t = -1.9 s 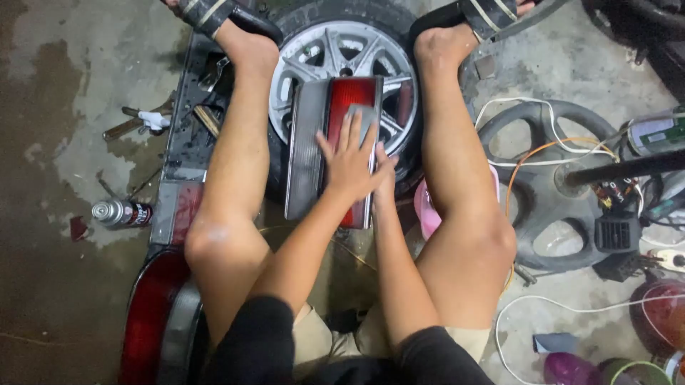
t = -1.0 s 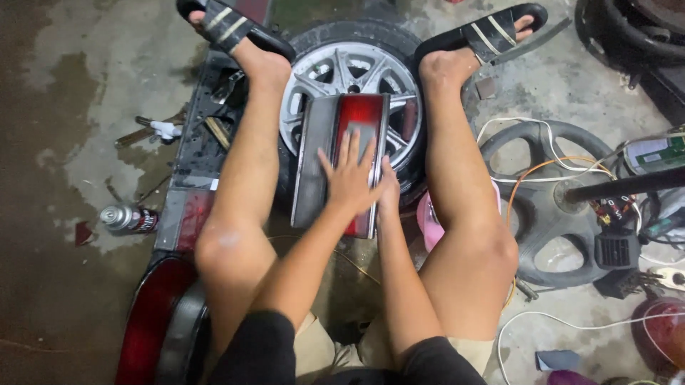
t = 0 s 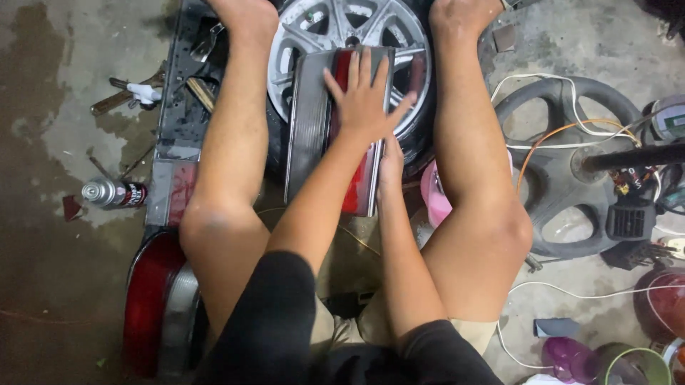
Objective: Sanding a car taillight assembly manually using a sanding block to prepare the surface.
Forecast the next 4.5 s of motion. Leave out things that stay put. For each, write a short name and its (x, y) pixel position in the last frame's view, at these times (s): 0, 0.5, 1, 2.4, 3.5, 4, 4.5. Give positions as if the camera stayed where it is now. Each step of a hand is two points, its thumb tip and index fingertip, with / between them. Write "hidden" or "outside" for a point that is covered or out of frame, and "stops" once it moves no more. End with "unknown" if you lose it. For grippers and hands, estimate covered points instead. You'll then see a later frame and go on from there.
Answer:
small grey sandpaper piece: (365, 64) (353, 154) (362, 76) (349, 157) (349, 136) (356, 55) (353, 158)
red and clear taillight assembly: (338, 130) (342, 126) (342, 145) (344, 116) (347, 105) (344, 129) (348, 123)
left hand: (411, 97)/(382, 58) (387, 204)/(369, 160) (400, 100)/(377, 69) (385, 188)/(360, 147) (390, 172)/(362, 124) (406, 91)/(368, 45) (394, 196)/(368, 150)
right hand: (388, 134)/(375, 138) (387, 120)/(379, 122) (390, 137)/(382, 137) outside outside outside outside

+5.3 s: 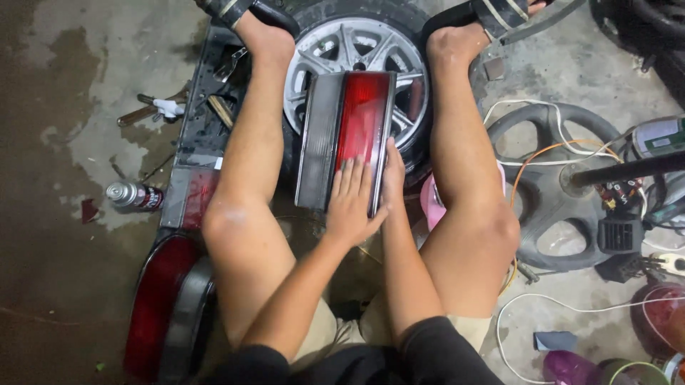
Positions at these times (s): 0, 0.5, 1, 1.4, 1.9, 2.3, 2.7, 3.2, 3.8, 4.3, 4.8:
small grey sandpaper piece: (354, 172) (362, 115) (350, 161) (346, 125) (349, 171) (351, 202) (350, 211) (345, 200) (354, 114) (352, 169) (359, 125)
red and clear taillight assembly: (346, 142) (338, 180) (342, 124) (331, 167) (338, 163) (339, 165) (335, 166) (335, 167) (338, 159) stops
left hand: (387, 204)/(368, 162) (402, 132)/(373, 107) (393, 202)/(368, 155) (395, 157)/(363, 117) (393, 205)/(365, 161) (390, 240)/(367, 195) (389, 242)/(365, 200) (383, 232)/(362, 191) (399, 147)/(374, 108) (388, 201)/(372, 160) (399, 156)/(377, 117)
right hand: (486, 13)/(510, 2) (444, 52)/(461, 53) (387, 125)/(384, 123) (389, 169)/(372, 164) (383, 164)/(378, 157) (386, 162)/(373, 165) (382, 158)/(369, 158) (384, 163)/(371, 162) (382, 158)/(382, 157) stops

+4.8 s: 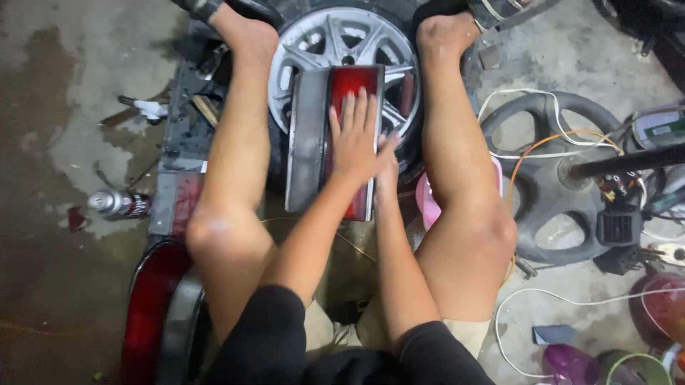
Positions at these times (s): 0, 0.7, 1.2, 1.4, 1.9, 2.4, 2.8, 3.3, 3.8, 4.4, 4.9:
small grey sandpaper piece: (355, 108) (354, 105) (338, 170) (339, 167) (351, 76) (342, 173) (349, 86) (342, 166) (351, 88) (351, 111) (350, 121)
red and clear taillight assembly: (335, 142) (340, 139) (338, 141) (337, 138) (342, 139) (339, 144) (341, 139) (338, 138) (341, 127) (337, 127) (336, 140)
left hand: (395, 138)/(373, 99) (388, 133)/(369, 95) (375, 188)/(354, 152) (376, 191)/(355, 154) (387, 110)/(362, 68) (381, 207)/(352, 167) (391, 125)/(359, 83) (376, 202)/(354, 161) (381, 124)/(362, 88) (383, 151)/(362, 109) (381, 163)/(361, 121)
right hand: (378, 143)/(374, 139) (385, 131)/(381, 130) (384, 129)/(380, 130) (385, 129)/(382, 132) (384, 126)/(381, 127) (381, 132)/(375, 136) (388, 139)/(375, 137) (375, 133)/(391, 122) (384, 123)/(380, 123) (381, 120)/(380, 118) (377, 132)/(375, 130)

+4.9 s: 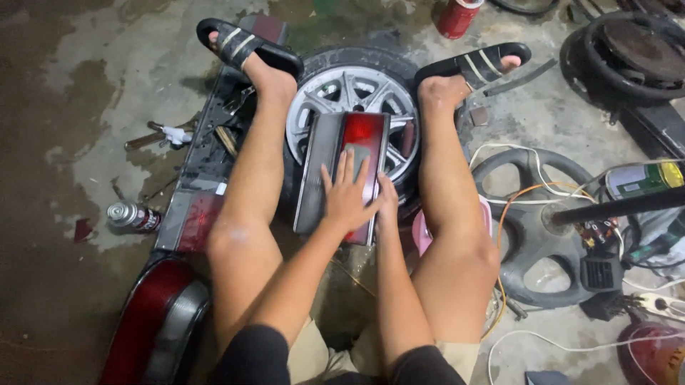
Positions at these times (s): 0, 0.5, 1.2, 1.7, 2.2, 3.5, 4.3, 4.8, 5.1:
small grey sandpaper piece: (356, 159) (356, 165) (355, 189) (371, 116) (359, 174) (351, 183) (353, 158) (358, 157) (352, 200)
red and clear taillight assembly: (341, 176) (346, 168) (347, 169) (343, 170) (345, 160) (338, 167) (336, 170) (340, 163) (340, 160)
left hand: (383, 200)/(366, 160) (384, 210)/(366, 167) (384, 227)/(364, 186) (397, 150)/(377, 120) (382, 219)/(370, 176) (379, 220)/(363, 184) (377, 201)/(362, 164) (379, 198)/(365, 161) (378, 235)/(361, 199)
right hand: (381, 172)/(379, 170) (384, 172)/(380, 169) (388, 173)/(377, 173) (441, 73)/(450, 74) (416, 172)/(387, 162) (411, 174)/(379, 163) stops

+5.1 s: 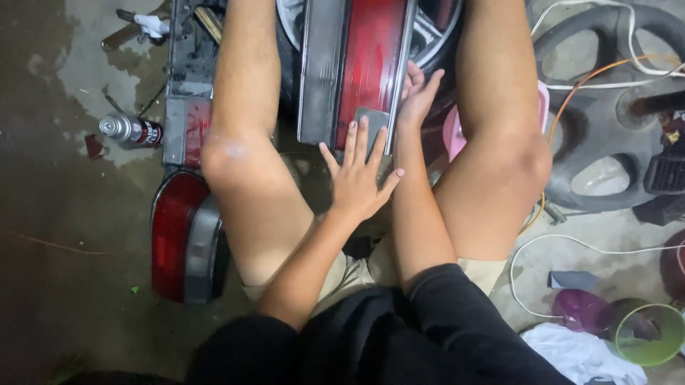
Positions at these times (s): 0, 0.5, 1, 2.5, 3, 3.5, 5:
small grey sandpaper piece: (370, 126) outside (378, 127) outside (380, 104) outside (384, 128)
red and clear taillight assembly: (355, 64) (357, 87) (359, 68) (367, 64) (365, 60) (371, 65) (373, 61)
left hand: (401, 168)/(382, 125) (432, 10)/outside (404, 174)/(393, 132) (439, 26)/outside (407, 152)/(396, 107) (451, 31)/outside (414, 168)/(401, 127)
right hand: (443, 77)/(404, 63) (439, 91)/(407, 83) (442, 81)/(408, 71) (449, 72)/(415, 65) (443, 66)/(413, 59) (453, 66)/(423, 67) (434, 60)/(425, 62)

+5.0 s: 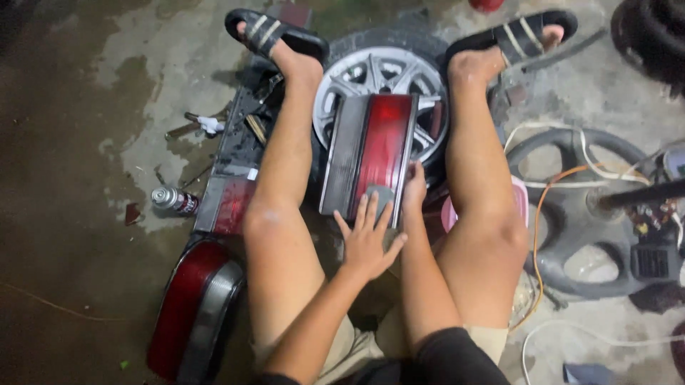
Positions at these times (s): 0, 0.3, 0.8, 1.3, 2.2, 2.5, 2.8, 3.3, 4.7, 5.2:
small grey sandpaper piece: (378, 201) (389, 130) (381, 158) (370, 141) (370, 149) (385, 115) (373, 218) (391, 114) (379, 206) (377, 140)
red and clear taillight assembly: (369, 158) (367, 162) (366, 162) (359, 170) (365, 165) (370, 163) (372, 170) (375, 172) (365, 183) (360, 186)
left hand: (404, 234)/(391, 201) (415, 163)/(401, 134) (407, 201)/(393, 161) (401, 175)/(382, 142) (404, 188)/(383, 152) (423, 151)/(398, 116) (408, 264)/(387, 220) (425, 137)/(404, 111) (413, 250)/(394, 210) (405, 166)/(390, 138)
right hand: (418, 158)/(410, 160) (417, 164)/(406, 164) (418, 169)/(406, 168) (411, 173)/(401, 171) (411, 161)/(410, 164) (416, 158)/(413, 161) (422, 170)/(414, 170) (423, 171)/(416, 171) (429, 190)/(407, 185) (424, 189)/(396, 182)

